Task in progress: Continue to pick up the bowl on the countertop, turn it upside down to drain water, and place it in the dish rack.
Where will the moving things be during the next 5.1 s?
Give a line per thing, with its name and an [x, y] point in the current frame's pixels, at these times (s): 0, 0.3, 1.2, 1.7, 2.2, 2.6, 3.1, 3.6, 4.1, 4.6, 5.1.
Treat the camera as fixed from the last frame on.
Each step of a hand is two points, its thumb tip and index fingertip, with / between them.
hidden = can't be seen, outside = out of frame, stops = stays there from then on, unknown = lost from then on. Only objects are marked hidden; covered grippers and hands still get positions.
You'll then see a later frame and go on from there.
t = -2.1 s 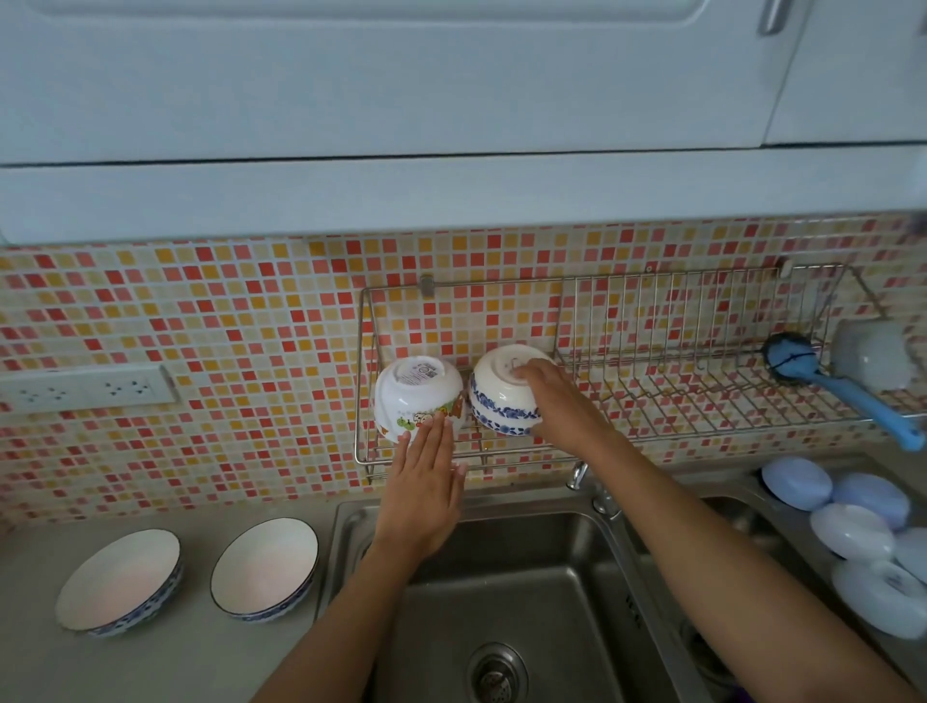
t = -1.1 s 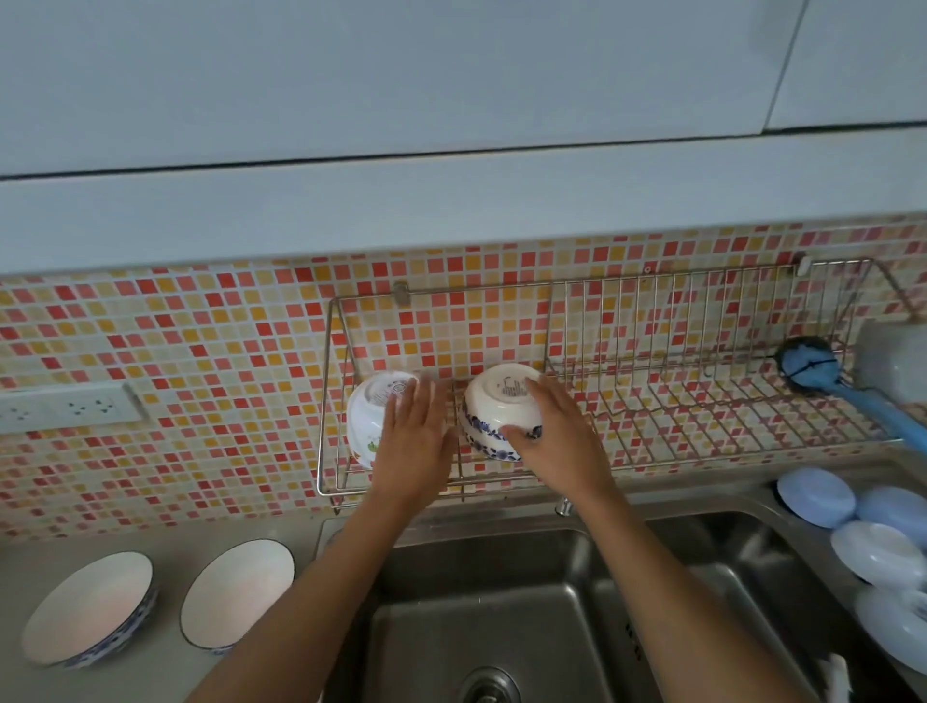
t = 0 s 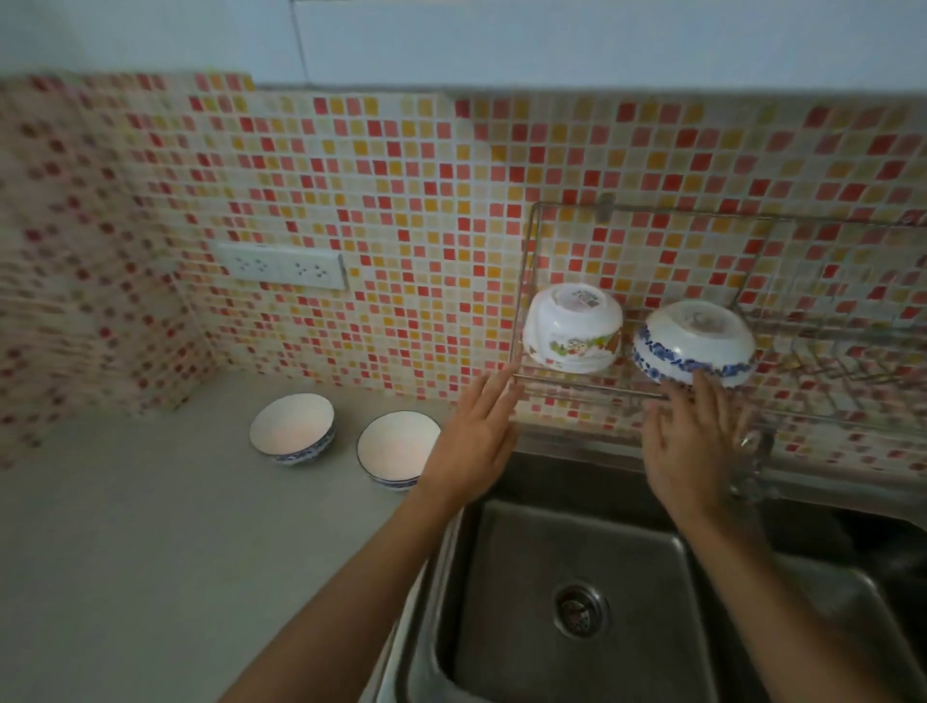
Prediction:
white bowl with dark blue patterned rim: [398, 449] [398, 449] [411, 455] [475, 484] [635, 600] [671, 644] [670, 659] [680, 657] [670, 655] [686, 524] [749, 386]
left hand: [518, 421]/[523, 373] [391, 435]/[385, 410] [368, 468]/[368, 452] [423, 482]/[426, 463] [567, 585]/[577, 589] [554, 690]/[522, 648] [532, 676]/[501, 639] [535, 677]/[503, 639] [527, 668]/[502, 625] [571, 452]/[558, 404] [582, 401]/[565, 348]
right hand: [653, 403]/[668, 381] [466, 479]/[475, 460] [426, 479]/[422, 502] [498, 524]/[502, 545] [664, 660]/[651, 638] outside/[693, 664] outside/[709, 659] outside/[731, 662] outside/[695, 687] [729, 601]/[697, 562] [791, 444]/[747, 414]

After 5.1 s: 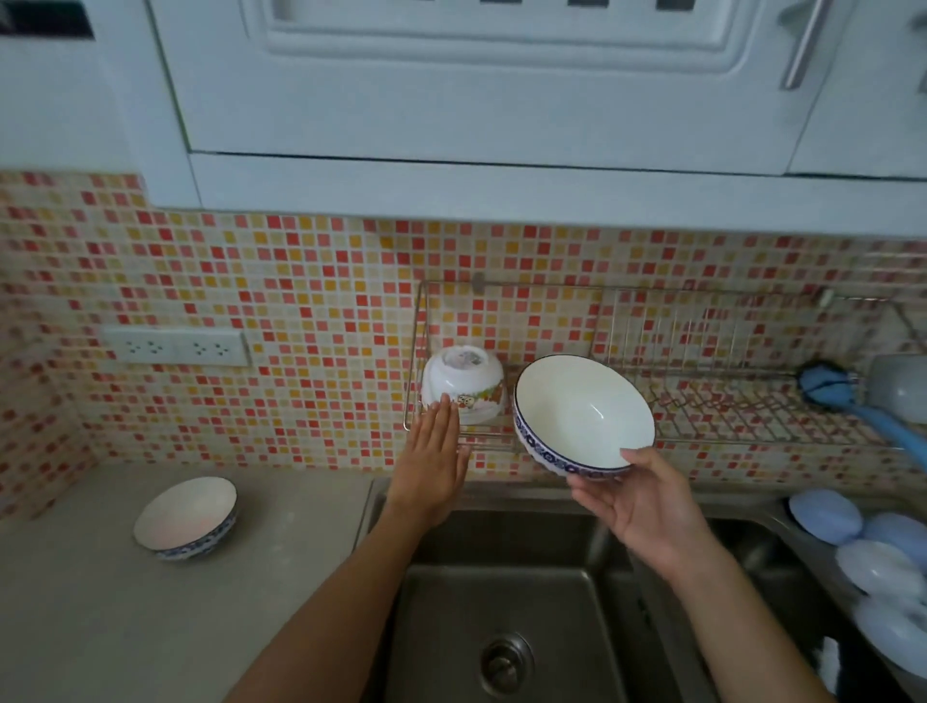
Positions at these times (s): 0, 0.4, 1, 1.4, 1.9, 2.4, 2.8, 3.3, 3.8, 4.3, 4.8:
white bowl with dark blue patterned rim: [582, 416] [565, 385] [525, 335] [492, 346] [464, 381] [462, 379] [461, 382] stops
left hand: [470, 445]/[453, 401] [468, 444]/[455, 400] [468, 443]/[456, 400] [466, 443]/[455, 401] [466, 445]/[454, 403] [467, 444]/[454, 400] [468, 444]/[455, 400] [486, 403]/[472, 362] [482, 406]/[462, 367] [468, 464]/[449, 420] [235, 529]/[225, 500]
right hand: [612, 456]/[587, 439] [570, 424]/[573, 405] [512, 375]/[552, 335] [489, 389]/[516, 329] [486, 422]/[482, 353] [496, 411]/[478, 353] [495, 411]/[474, 360] [540, 413]/[561, 370] [537, 415]/[565, 367] [537, 464]/[558, 423] [333, 533]/[338, 530]

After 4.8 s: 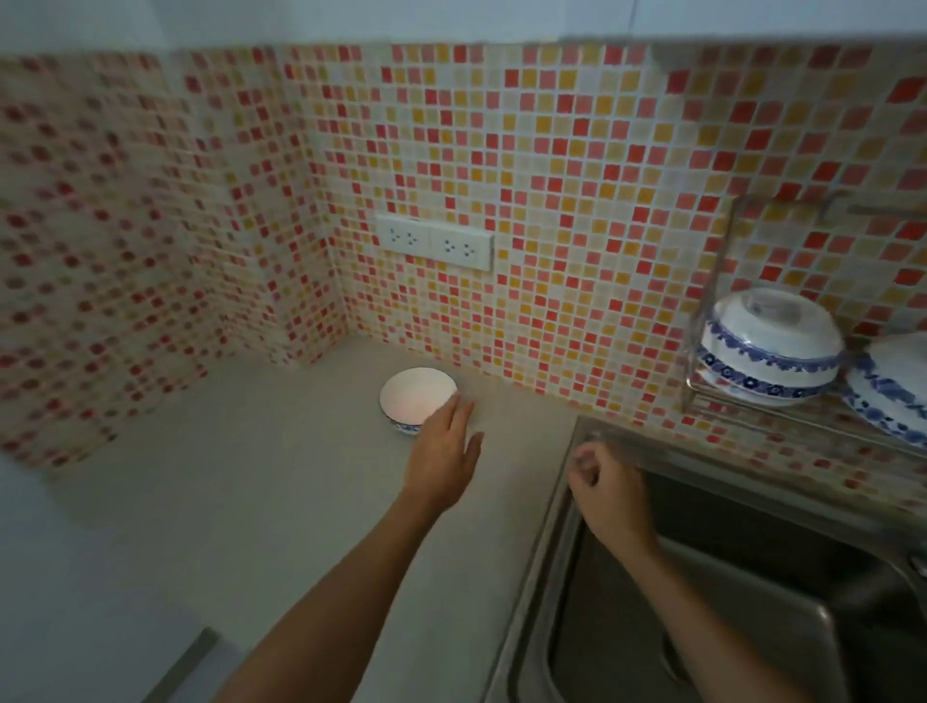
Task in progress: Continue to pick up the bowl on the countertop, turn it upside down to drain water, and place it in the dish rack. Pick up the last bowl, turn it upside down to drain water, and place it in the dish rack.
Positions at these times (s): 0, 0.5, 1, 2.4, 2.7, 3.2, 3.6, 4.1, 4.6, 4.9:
white bowl with blue floral bands: [417, 400] [415, 396] [426, 420] outside outside outside outside outside outside [887, 621]
left hand: [477, 434]/[469, 402] [384, 402]/[371, 394] [385, 400]/[392, 405] outside/[637, 681] outside/[642, 679] outside/[635, 680] outside/[635, 681] outside/[635, 679] [651, 660]/[629, 642] [809, 518]/[799, 535]
right hand: [568, 470]/[572, 468] [423, 405]/[440, 423] [448, 450]/[445, 448] outside outside outside outside outside outside outside

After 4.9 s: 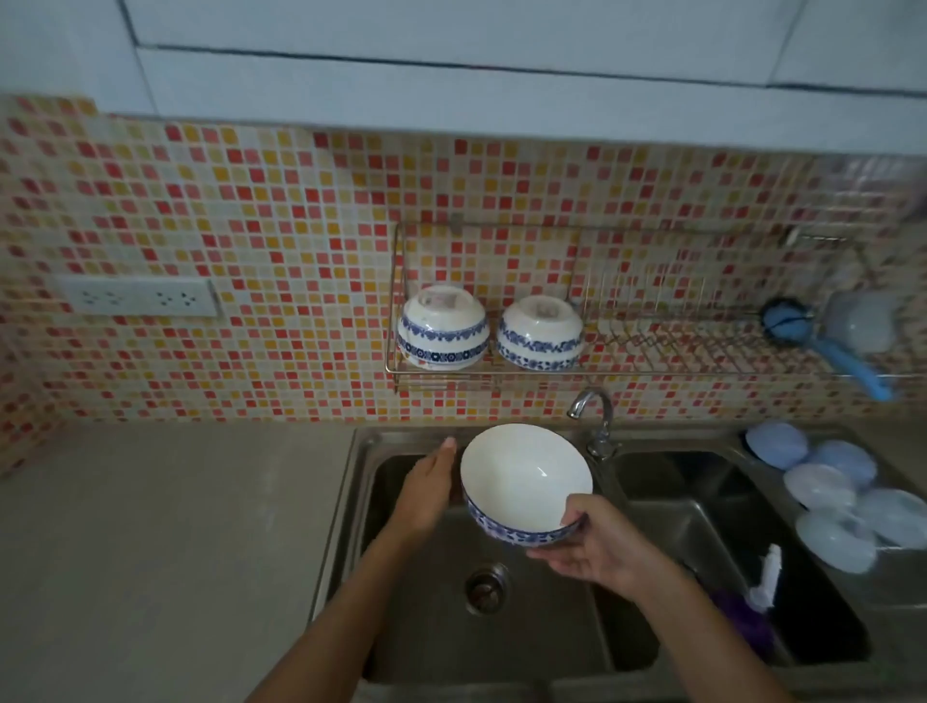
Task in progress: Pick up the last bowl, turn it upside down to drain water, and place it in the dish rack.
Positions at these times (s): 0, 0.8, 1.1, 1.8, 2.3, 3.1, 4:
white bowl with blue floral bands: [526, 483] [573, 318] [568, 284] [557, 281] [563, 298] [553, 320] [540, 315]
left hand: [460, 434]/[473, 450] [543, 260]/[531, 279] [577, 206]/[531, 231] [563, 282]/[522, 236] [580, 322]/[542, 251] [570, 352]/[530, 284] [487, 347]/[458, 311]
right hand: [555, 525]/[552, 508] [595, 351]/[605, 307] [602, 307]/[611, 248] [586, 314]/[590, 253] [576, 345]/[594, 269] [564, 362]/[573, 285] [534, 373]/[566, 325]

